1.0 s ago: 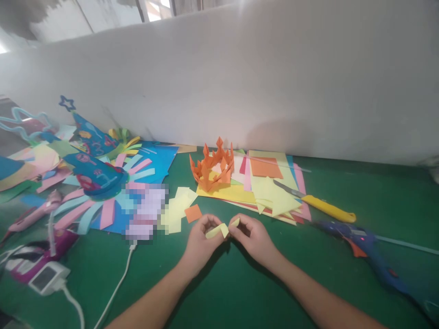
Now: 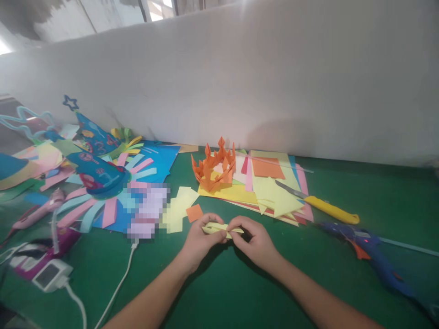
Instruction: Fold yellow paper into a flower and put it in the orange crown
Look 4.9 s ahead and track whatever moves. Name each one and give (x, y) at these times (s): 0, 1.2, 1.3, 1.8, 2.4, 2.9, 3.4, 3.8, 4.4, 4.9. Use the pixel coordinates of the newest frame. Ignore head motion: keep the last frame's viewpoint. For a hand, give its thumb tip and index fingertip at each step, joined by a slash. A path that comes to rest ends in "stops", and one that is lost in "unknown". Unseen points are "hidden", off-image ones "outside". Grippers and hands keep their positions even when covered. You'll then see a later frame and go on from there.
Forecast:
folded pale yellow paper: (223, 229) (221, 223) (221, 222) (228, 220) (232, 224) (233, 224) (231, 224) (230, 228) stops
left hand: (229, 232)/(222, 224) (227, 224)/(214, 211) (228, 222)/(214, 211) (233, 219)/(224, 214) (235, 226)/(226, 224) (232, 224)/(225, 220) (228, 218)/(230, 220) (230, 218)/(228, 227) (231, 219)/(226, 228) (233, 223)/(229, 231)
right hand: (233, 231)/(229, 234) (229, 225)/(234, 224) (230, 225)/(236, 226) (235, 223)/(239, 223) (234, 222)/(232, 211) (236, 221)/(237, 210) (236, 218)/(238, 214) (234, 222)/(235, 220) (233, 225)/(230, 223) (233, 228)/(230, 226)

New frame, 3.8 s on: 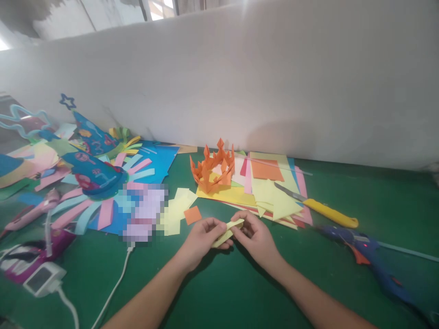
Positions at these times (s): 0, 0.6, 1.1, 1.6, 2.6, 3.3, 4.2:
folded pale yellow paper: (228, 231) (228, 233) (229, 234) (232, 234) (225, 227) (222, 226) (220, 225)
left hand: (228, 221)/(226, 230) (230, 223)/(224, 231) (231, 226)/(227, 234) (234, 230)/(228, 237) (230, 222)/(228, 224) stops
right hand: (232, 226)/(233, 223) (231, 228)/(228, 226) (231, 231)/(228, 229) (233, 232)/(229, 224) (232, 228)/(231, 227) (233, 230)/(229, 232) (236, 232)/(226, 226)

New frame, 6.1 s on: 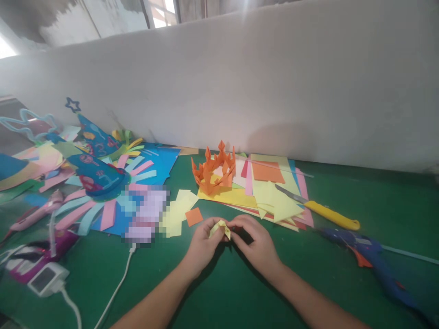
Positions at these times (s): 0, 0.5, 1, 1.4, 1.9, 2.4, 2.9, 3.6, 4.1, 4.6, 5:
folded pale yellow paper: (222, 227) (222, 230) (223, 230) (225, 232) (224, 232) (227, 235) (227, 229) (225, 230) (226, 235) (228, 238) (232, 241)
left hand: (227, 224)/(228, 227) (229, 228)/(228, 228) (228, 228)/(225, 226) (230, 228)/(226, 226) (230, 231)/(227, 228) (234, 236)/(229, 231) (234, 228)/(231, 233) (231, 233)/(227, 232) (230, 238)/(232, 237) (235, 242)/(232, 243) (232, 232)/(232, 241)
right hand: (231, 231)/(228, 229) (232, 232)/(229, 231) (233, 230)/(228, 227) (231, 229)/(228, 227) (232, 230)/(231, 232) (235, 226)/(239, 235) (234, 225)/(238, 235) (232, 228)/(233, 233) (234, 235)/(227, 236) (236, 238)/(233, 240) (235, 230)/(235, 239)

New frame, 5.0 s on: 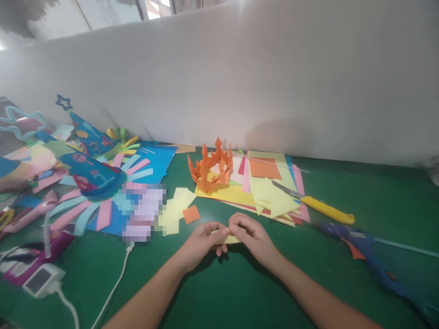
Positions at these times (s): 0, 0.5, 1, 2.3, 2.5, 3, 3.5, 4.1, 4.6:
folded pale yellow paper: (229, 238) (224, 227) (223, 224) (228, 227) (229, 228) (226, 231) (227, 231) (224, 227) (222, 226)
left hand: (229, 228)/(229, 238) (224, 228)/(223, 234) (223, 222)/(223, 226) (228, 224)/(226, 230) (228, 224)/(226, 229) (227, 225)/(225, 231) (226, 224)/(222, 231) (223, 221)/(221, 228) (222, 220)/(220, 224)
right hand: (231, 226)/(232, 235) (227, 227)/(227, 227) (230, 223)/(227, 219) (228, 229)/(231, 229) (227, 229)/(231, 228) (229, 224)/(232, 230) (229, 225)/(232, 221) (230, 230)/(232, 228) (228, 231)/(227, 234)

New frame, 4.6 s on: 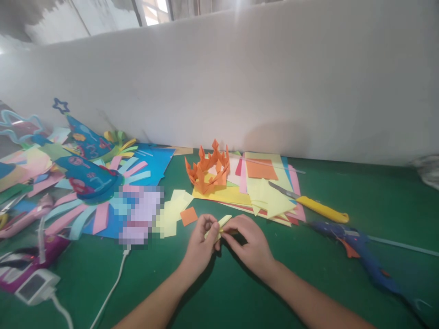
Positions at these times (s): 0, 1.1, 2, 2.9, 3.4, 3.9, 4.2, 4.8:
left hand: (219, 221)/(217, 226) (220, 228)/(222, 220) (222, 224)/(218, 219) (229, 230)/(223, 226) (225, 226)/(219, 222) (231, 233)/(223, 221) (227, 231)/(220, 220) (221, 223)/(218, 219)
right hand: (225, 232)/(224, 235) (232, 226)/(231, 219) (229, 230)/(228, 230) (233, 229)/(232, 220) (229, 228)/(233, 217) (230, 229)/(232, 215) (230, 230)/(233, 214) (228, 230)/(229, 217)

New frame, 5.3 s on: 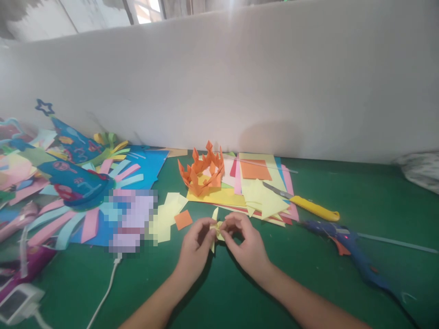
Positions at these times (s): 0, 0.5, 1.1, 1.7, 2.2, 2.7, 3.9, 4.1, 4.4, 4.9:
left hand: (215, 229)/(215, 224) (218, 230)/(211, 223) (220, 234)/(215, 223) (216, 230)/(215, 228) (213, 230)/(214, 227) (210, 227)/(214, 232) (213, 236)/(216, 236) (213, 234)/(216, 237) (215, 234)/(217, 240) (212, 234)/(214, 232)
right hand: (224, 230)/(226, 220) (223, 230)/(228, 218) (228, 230)/(228, 227) (228, 228)/(226, 228) (227, 226)/(226, 228) (225, 228)/(225, 230) (226, 229)/(222, 227) stops

